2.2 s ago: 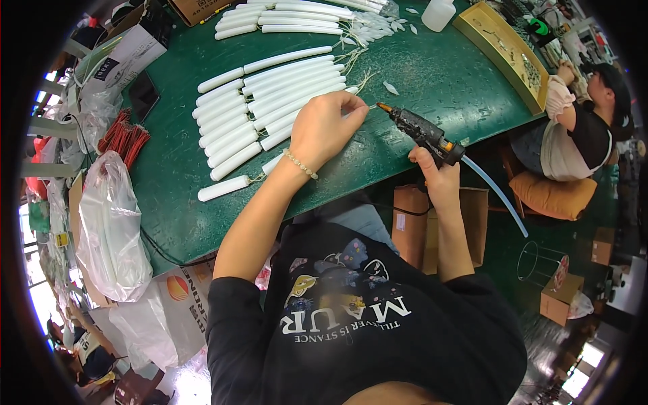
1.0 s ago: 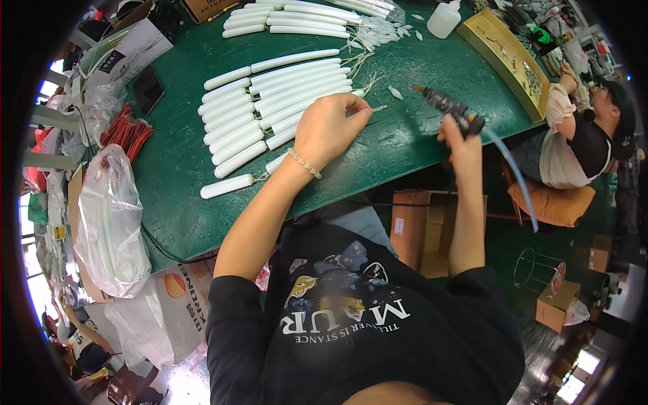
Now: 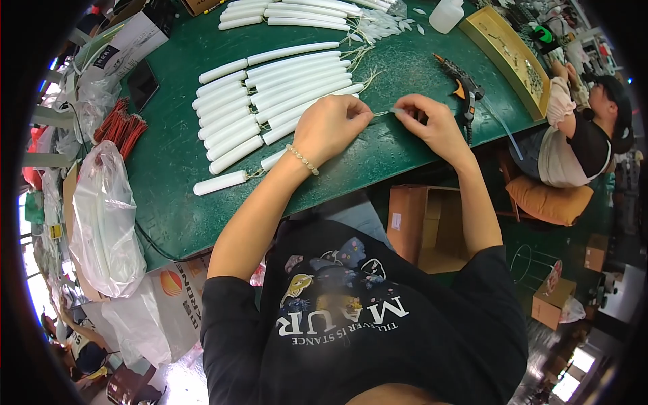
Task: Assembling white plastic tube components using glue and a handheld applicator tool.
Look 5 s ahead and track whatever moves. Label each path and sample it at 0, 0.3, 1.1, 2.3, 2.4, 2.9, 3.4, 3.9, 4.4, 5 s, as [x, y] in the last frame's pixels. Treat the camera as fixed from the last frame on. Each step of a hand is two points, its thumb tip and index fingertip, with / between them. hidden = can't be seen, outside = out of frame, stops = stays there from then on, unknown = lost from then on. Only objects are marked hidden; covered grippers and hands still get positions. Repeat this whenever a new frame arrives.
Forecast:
black hot glue gun: [465, 84] [465, 84] [465, 84] [465, 84] [465, 84] [465, 84] [465, 84] [465, 84] [468, 85] [440, 61]
long white candle tube with wire: [276, 158] [277, 157] [276, 157] [318, 140] [320, 142] [322, 140] [320, 141] [316, 145] [326, 144] [326, 144]
long white candle tube with wire: [296, 122] [296, 122] [296, 122] [296, 122] [296, 122] [296, 122] [296, 122] [296, 122] [308, 123] [303, 134]
translucent flame-shaped tip: [397, 111] [394, 116] [390, 118] [385, 122] [384, 123] [381, 127] [381, 126] [374, 134] stops
left hand: [365, 116]/[359, 115] [367, 117]/[360, 118] [369, 121]/[365, 120] [361, 136]/[357, 124] [366, 136]/[360, 124] [366, 137]/[360, 128] [368, 135]/[358, 132] [357, 133]/[350, 123] [362, 96]/[360, 94] [379, 97]/[377, 91]
right hand: [398, 113]/[399, 105] [396, 118]/[394, 110] [391, 120]/[389, 113] [387, 122]/[381, 116] [385, 124]/[380, 118] [382, 127]/[377, 122] [380, 132]/[391, 125] [438, 98]/[446, 96] [460, 99]/[469, 112] [427, 93]/[425, 86]

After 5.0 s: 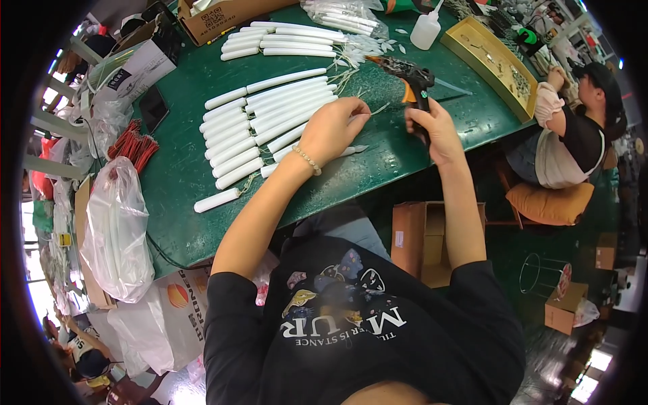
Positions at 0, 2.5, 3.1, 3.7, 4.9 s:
black hot glue gun: [410, 76] [409, 119] [449, 93] [444, 97] [444, 97]
long white candle tube with wire: [292, 150] [277, 156] stops
translucent flame-shaped tip: hidden hidden [404, 50] [407, 52] [379, 123]
left hand: [365, 116]/[363, 111] [356, 116]/[351, 120] [355, 123]/[351, 126] [357, 127]/[356, 130] [360, 130]/[359, 129]
right hand: [410, 108]/[408, 102] [408, 131]/[409, 131] [455, 94]/[459, 117] [405, 52]/[412, 51] [380, 125]/[374, 121]

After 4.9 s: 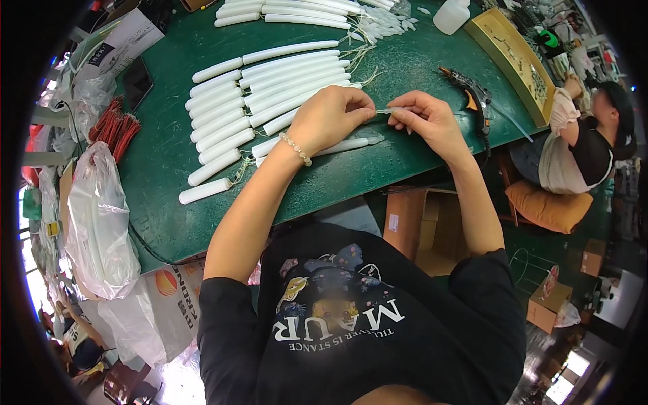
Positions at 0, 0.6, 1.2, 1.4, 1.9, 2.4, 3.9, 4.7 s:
long white candle tube with wire: [271, 145] [271, 144] [273, 145] [271, 146] [312, 136] [315, 137] [315, 146] [334, 132]
long white candle tube with wire: [290, 117] [290, 117] [290, 117] [290, 117] [290, 117] [290, 117] [290, 117] [279, 127]
translucent flame-shaped tip: [396, 110] [389, 111] [384, 116] [381, 112] [382, 113] [380, 117] [380, 124] [382, 115]
left hand: [371, 114]/[369, 112] [369, 116]/[369, 113] [372, 118]/[369, 117] [368, 115]/[364, 114] [362, 123]/[355, 112] [369, 122]/[362, 117] [370, 128]/[363, 124] [347, 95]/[344, 88]
right hand: [395, 112]/[388, 106] [394, 112]/[387, 104] [388, 116]/[382, 109] [385, 113]/[380, 108] [386, 112]/[383, 107] [382, 117]/[377, 114] [380, 128]/[385, 119] [474, 99]/[494, 103]

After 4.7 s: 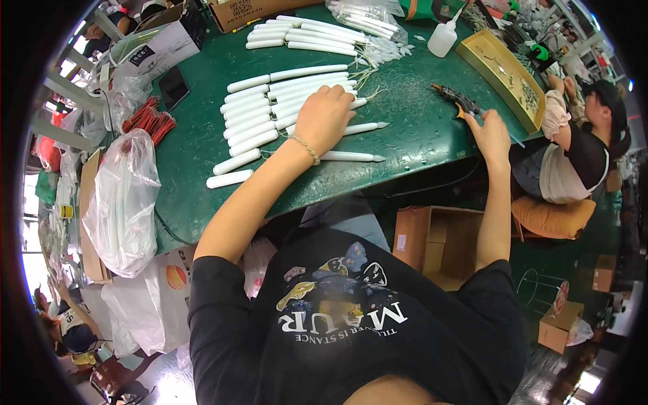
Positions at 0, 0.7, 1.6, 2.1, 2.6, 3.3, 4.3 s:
black hot glue gun: [463, 103] [431, 83] [426, 100] [419, 108] [420, 107] [451, 96] [454, 97]
long white candle tube with wire: [298, 128] [316, 120] [294, 132] stops
left hand: [353, 110]/[351, 105] [379, 103]/[378, 99] [366, 98]/[363, 99] [366, 99]/[362, 100] unknown
right hand: [466, 113]/[484, 115] [419, 105]/[419, 99] [423, 113]/[419, 111] [412, 118]/[415, 120] [413, 118]/[415, 120] [449, 99]/[450, 116] [395, 86]/[398, 87]

